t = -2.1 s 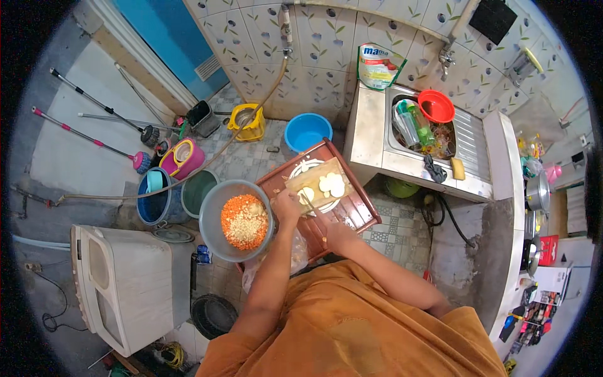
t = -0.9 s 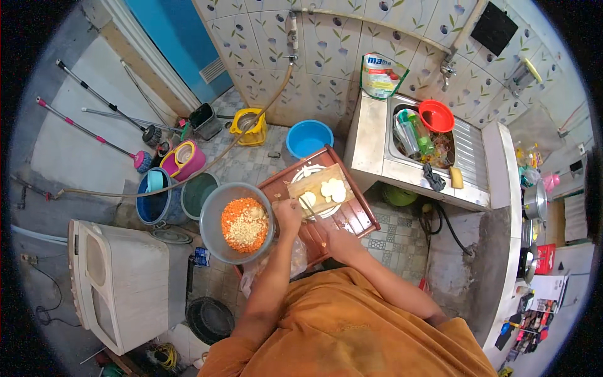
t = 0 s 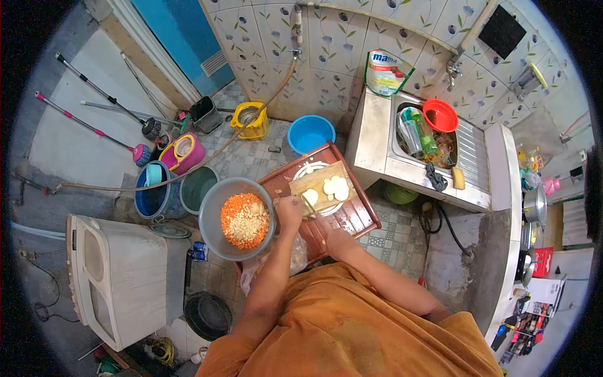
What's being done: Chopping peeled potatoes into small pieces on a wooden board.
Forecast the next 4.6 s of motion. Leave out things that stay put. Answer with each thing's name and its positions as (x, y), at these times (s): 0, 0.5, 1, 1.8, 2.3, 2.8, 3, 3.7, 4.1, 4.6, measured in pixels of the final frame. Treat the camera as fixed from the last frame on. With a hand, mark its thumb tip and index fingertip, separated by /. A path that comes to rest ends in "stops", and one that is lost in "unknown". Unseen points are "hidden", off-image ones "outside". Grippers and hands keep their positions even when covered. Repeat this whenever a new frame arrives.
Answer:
kitchen knife: (314, 213) (316, 217) (319, 222) (348, 223) (341, 221) (340, 221) (338, 219) stops
left hand: (300, 199)/(299, 200) (299, 200)/(299, 203) (297, 199)/(298, 200) (304, 203)/(316, 187) (312, 203)/(312, 192) (310, 204)/(307, 194) (309, 204)/(306, 193) (304, 200)/(301, 194) stops
right hand: (330, 242)/(325, 219) (332, 244)/(321, 219) (334, 247)/(326, 221) (356, 245)/(356, 222) (352, 243)/(349, 218) (352, 244)/(346, 222) (349, 241)/(344, 218) (349, 235)/(343, 212) stops

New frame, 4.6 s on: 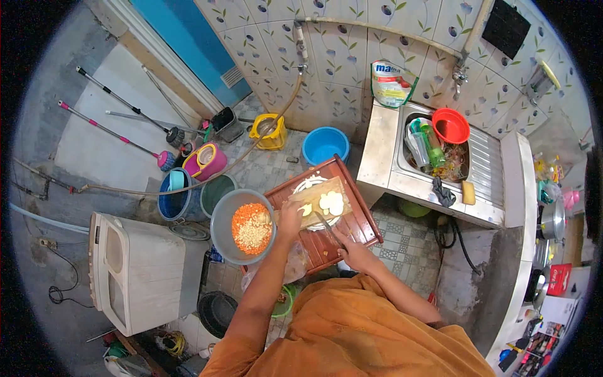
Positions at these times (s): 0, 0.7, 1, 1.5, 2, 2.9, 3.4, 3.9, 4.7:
kitchen knife: (330, 230) (327, 230) (328, 230) (326, 227) (325, 226) (318, 221) (317, 221) (312, 217) (316, 215)
left hand: (302, 210)/(301, 205) (309, 217)/(304, 203) (312, 222)/(306, 206) (305, 211)/(303, 202) (308, 222)/(306, 206) stops
right hand: (340, 250)/(336, 228) (339, 253)/(335, 230) (339, 251)/(334, 229) (338, 249)/(333, 226) (335, 248)/(331, 226) (324, 242)/(325, 221) (324, 238)/(328, 235) (326, 237)/(328, 234) (326, 239)/(333, 231)

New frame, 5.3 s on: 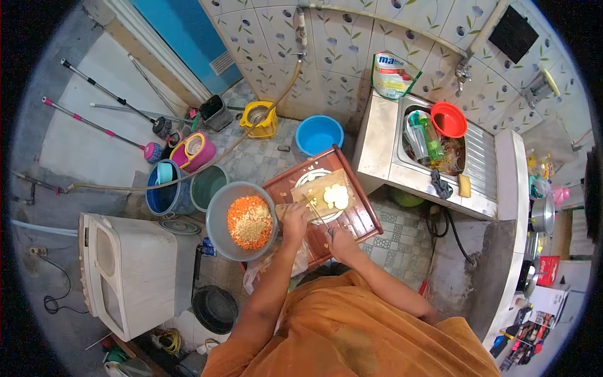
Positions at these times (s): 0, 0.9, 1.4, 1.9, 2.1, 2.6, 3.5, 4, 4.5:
kitchen knife: (320, 218) (318, 215) (317, 214) (318, 211) (316, 210) (317, 209) (320, 201) (314, 202) (315, 205)
right hand: (326, 234)/(333, 226) (330, 234)/(337, 230) (330, 233)/(335, 225) (328, 229)/(335, 226) (327, 226)/(335, 225) (324, 227)/(331, 224) (331, 219)/(334, 215) (327, 224)/(329, 220) (326, 224)/(329, 221)

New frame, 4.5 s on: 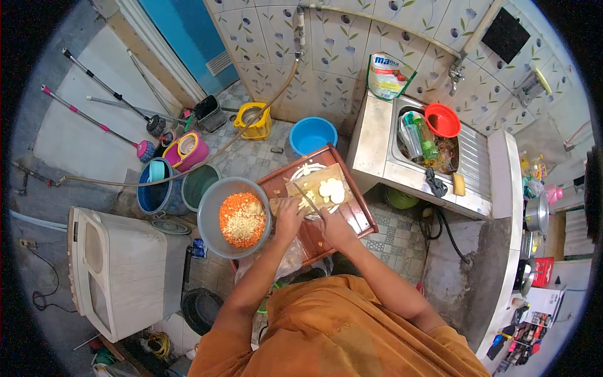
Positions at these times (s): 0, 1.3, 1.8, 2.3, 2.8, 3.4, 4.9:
right hand: (321, 220)/(323, 217) (323, 234)/(327, 227) (322, 231)/(325, 227) (318, 221)/(316, 215) (322, 212)/(322, 209) (317, 216)/(317, 210) (319, 224)/(323, 219)

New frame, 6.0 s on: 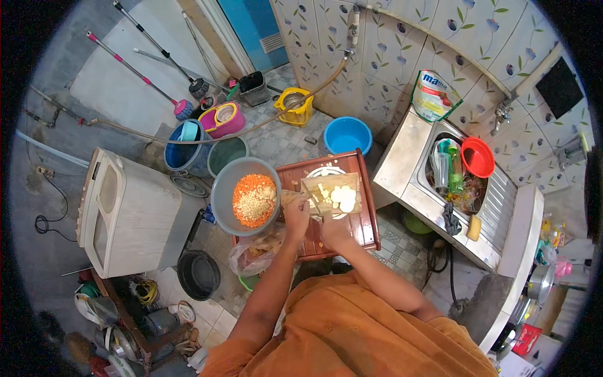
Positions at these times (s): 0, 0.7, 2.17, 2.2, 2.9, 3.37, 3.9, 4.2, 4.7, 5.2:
kitchen knife: (314, 201) (312, 203) (331, 200) (331, 200) (332, 204) (326, 204) (325, 197) (326, 206) (327, 200) (324, 206)
right hand: (323, 221)/(328, 221) (324, 224)/(328, 222) (336, 221)/(344, 219) (336, 221)/(343, 219) (335, 225)/(343, 225) (330, 228)/(337, 228) (332, 218)/(338, 216) (331, 228)/(337, 226) (330, 222)/(339, 221) (329, 229)/(334, 230)

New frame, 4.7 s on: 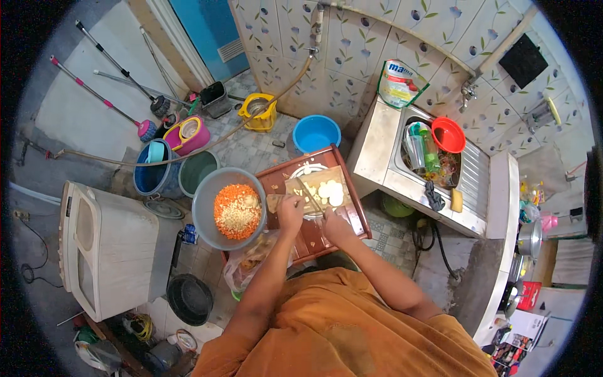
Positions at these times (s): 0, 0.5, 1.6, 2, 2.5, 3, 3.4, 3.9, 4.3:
kitchen knife: (312, 198) (310, 204) (307, 200) (308, 197) (305, 203) (300, 203) (300, 200) (318, 194) (320, 195)
left hand: (303, 200)/(302, 199) (302, 201)/(301, 201) (302, 201)/(301, 200) (292, 199)/(291, 195) (297, 207)/(293, 200) (298, 206)/(296, 202) (297, 204)/(295, 199) (293, 197)/(291, 184) (300, 195)/(301, 186)

